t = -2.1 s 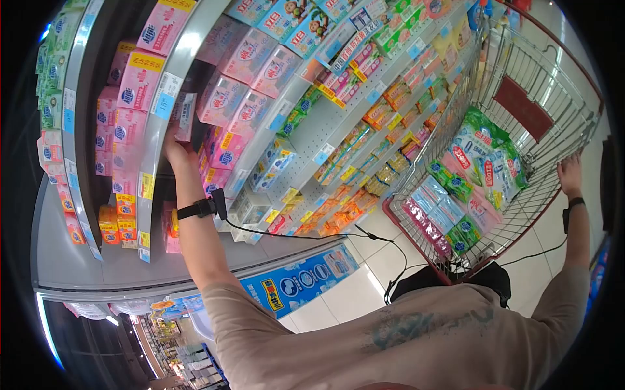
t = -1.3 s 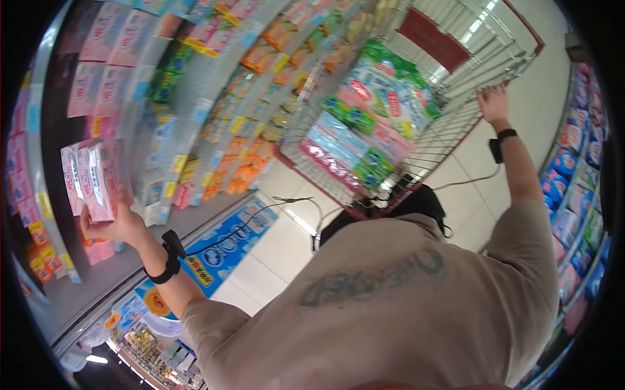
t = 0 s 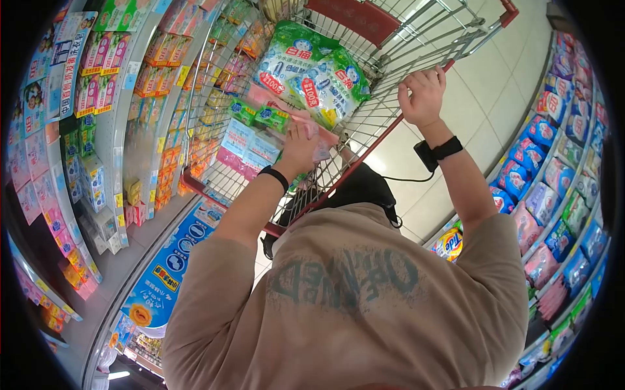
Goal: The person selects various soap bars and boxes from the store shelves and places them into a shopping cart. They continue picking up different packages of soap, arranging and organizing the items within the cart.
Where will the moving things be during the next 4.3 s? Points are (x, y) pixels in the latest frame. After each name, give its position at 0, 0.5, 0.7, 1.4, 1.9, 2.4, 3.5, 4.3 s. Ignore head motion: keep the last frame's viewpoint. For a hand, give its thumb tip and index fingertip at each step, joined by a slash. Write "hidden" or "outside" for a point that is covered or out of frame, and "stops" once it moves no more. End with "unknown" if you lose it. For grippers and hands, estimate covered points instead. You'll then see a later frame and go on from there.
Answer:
metal shopping cart with red trim: (327, 83) (318, 84) (316, 87) (312, 86) (310, 85) (293, 79) (293, 77) (286, 70)
pair of pink soap boxes: (311, 136) (313, 142) (311, 141) (310, 113) (311, 120) (303, 132) stops
left hand: (312, 163)/(315, 132) (304, 161)/(308, 132) (299, 152)/(304, 129) (300, 130)/(294, 109) (299, 134)/(303, 121) (63, 158)/(58, 160) unknown

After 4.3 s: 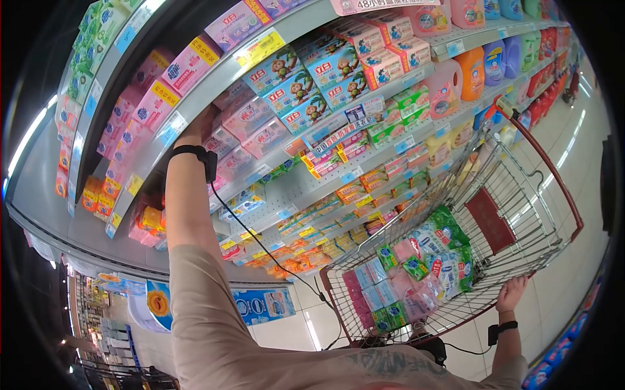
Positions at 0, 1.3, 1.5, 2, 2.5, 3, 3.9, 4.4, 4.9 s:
metal shopping cart with red trim: (444, 249) (442, 246) (442, 245) (441, 247) (442, 247) (439, 246) (436, 243) (439, 251) (451, 264)
pink soap box: hidden hidden hidden hidden hidden (214, 106) (184, 131) (176, 147) (222, 246)
left hand: (211, 89)/(201, 80) (213, 76)/(205, 70) (213, 77)/(203, 70) (214, 76)/(205, 69) (214, 74)/(205, 67) (202, 102)/(194, 92) (174, 126)/(177, 118) (155, 141)/(162, 134) (204, 244)/(215, 229)

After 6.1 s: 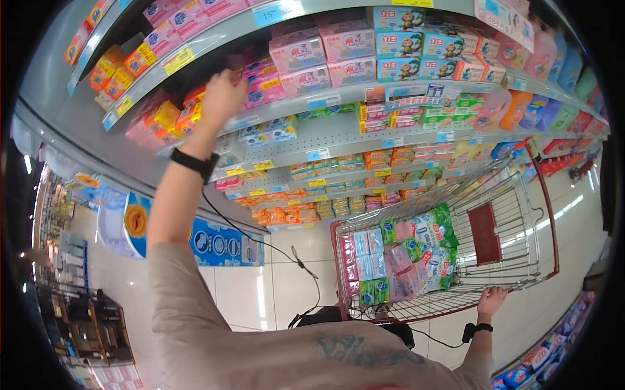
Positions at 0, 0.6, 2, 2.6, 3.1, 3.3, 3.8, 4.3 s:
metal shopping cart with red trim: (439, 244) (443, 245) (442, 248) (442, 256) (454, 257) (471, 261) (475, 267) (463, 268)
pink soap box: hidden hidden (213, 64) (253, 112) (411, 286) (433, 276) (472, 260) (472, 260)
left hand: (241, 79)/(232, 78) (241, 49)/(237, 40) (210, 56)/(209, 47) (231, 111)/(222, 98) (401, 283)/(397, 274) (425, 276)/(417, 269) (433, 312)/(418, 308) (407, 314)/(392, 320)
right hand: (489, 287)/(491, 287) (463, 298)/(472, 300) (464, 296)/(470, 299) (465, 295)/(472, 297) (460, 294)/(470, 292) (460, 301)/(468, 297) (498, 285)/(502, 282) (497, 288)/(501, 291)

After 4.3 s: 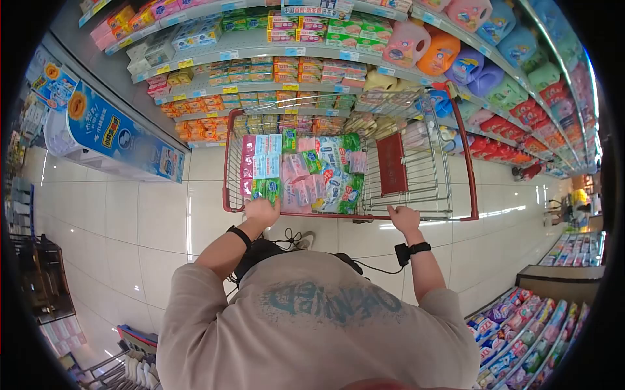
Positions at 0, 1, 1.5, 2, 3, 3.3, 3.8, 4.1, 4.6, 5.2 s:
metal shopping cart with red trim: (344, 168) (349, 176) (349, 173) (353, 167) (356, 169) (351, 166) (351, 163) (351, 163) (356, 169) (368, 170)
bunch of orange soap bars: hidden hidden hidden (258, 61) (258, 61) (280, 65) (284, 64) (281, 64) (292, 85) (340, 185)
left hand: (278, 201)/(265, 209) (293, 198)/(278, 201) (291, 168)/(281, 166) (273, 79)/(266, 65) (274, 68)/(274, 60) (276, 71)/(274, 63) (277, 71)/(272, 64) (272, 74)/(269, 64) (283, 94)/(279, 81) (349, 173)/(336, 173)
right hand: (389, 207)/(397, 216) (344, 213)/(356, 224) (347, 214)/(352, 226) (351, 220)/(354, 225) (352, 220)/(355, 225) (352, 218)/(354, 224) (352, 214)/(355, 220) stops

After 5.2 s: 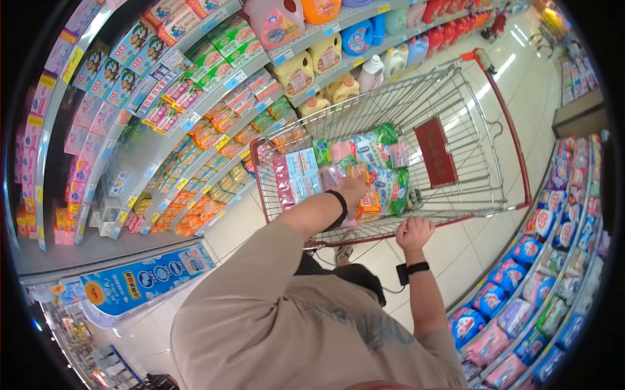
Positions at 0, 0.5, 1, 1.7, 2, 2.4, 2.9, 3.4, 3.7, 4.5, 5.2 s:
metal shopping cart with red trim: (386, 166) (388, 164) (389, 167) (391, 180) (389, 184) (390, 186) (383, 182) (379, 160) (379, 154) (382, 149) (395, 153)
bunch of orange soap bars: (364, 190) (373, 171) (374, 154) (391, 149) stops
bunch of coral and blue soap packs: hidden hidden hidden hidden hidden hidden hidden (247, 94) (247, 94) (259, 87) (263, 87)
left hand: (366, 175)/(353, 181) (370, 154)/(357, 165) (365, 153)/(361, 159) (297, 251)/(282, 235) (296, 248)/(282, 241) (284, 229)/(266, 218) (275, 205)/(263, 196) (264, 170)/(262, 160) (254, 107)/(246, 88) (261, 91)/(249, 82) (258, 102)/(248, 85)
right hand: (403, 223)/(409, 224) (402, 225)/(408, 225) (401, 224)/(408, 226) (403, 221)/(412, 220) (422, 221)/(432, 222) (413, 230)/(424, 230) (400, 244)/(413, 239) (404, 216)/(410, 229) (403, 208)/(413, 225) (411, 207)/(418, 221) (412, 208)/(419, 223)

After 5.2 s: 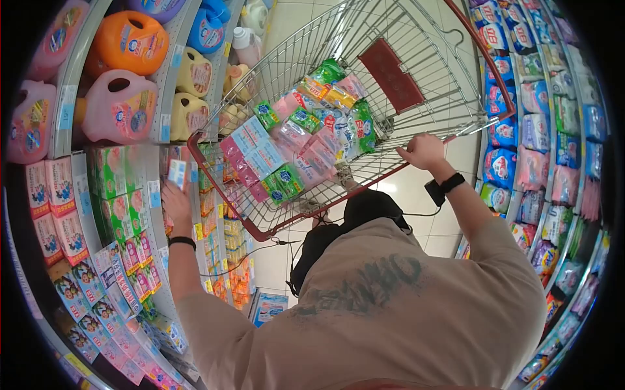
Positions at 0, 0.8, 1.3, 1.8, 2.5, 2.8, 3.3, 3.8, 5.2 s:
metal shopping cart with red trim: (342, 112) (363, 104) (366, 92) (338, 112) (336, 115) (334, 114) (339, 117) (339, 117) (354, 111)
bunch of coral and blue soap packs: (177, 171) (333, 151) (345, 129) stops
bunch of coral and blue soap packs: hidden (175, 163) (175, 163) (175, 163) (175, 163) (175, 163) (172, 160) (171, 159) (213, 215)
left hand: (187, 184)/(165, 181) (317, 123)/(331, 132) (332, 116)/(340, 124) (307, 165)/(294, 162) (253, 188)/(247, 190) (190, 182)/(168, 180) (170, 161)/(158, 165) (166, 159)/(157, 159) (199, 204)/(199, 204)
right hand: (400, 150)/(415, 156) (403, 148)/(416, 146) stops

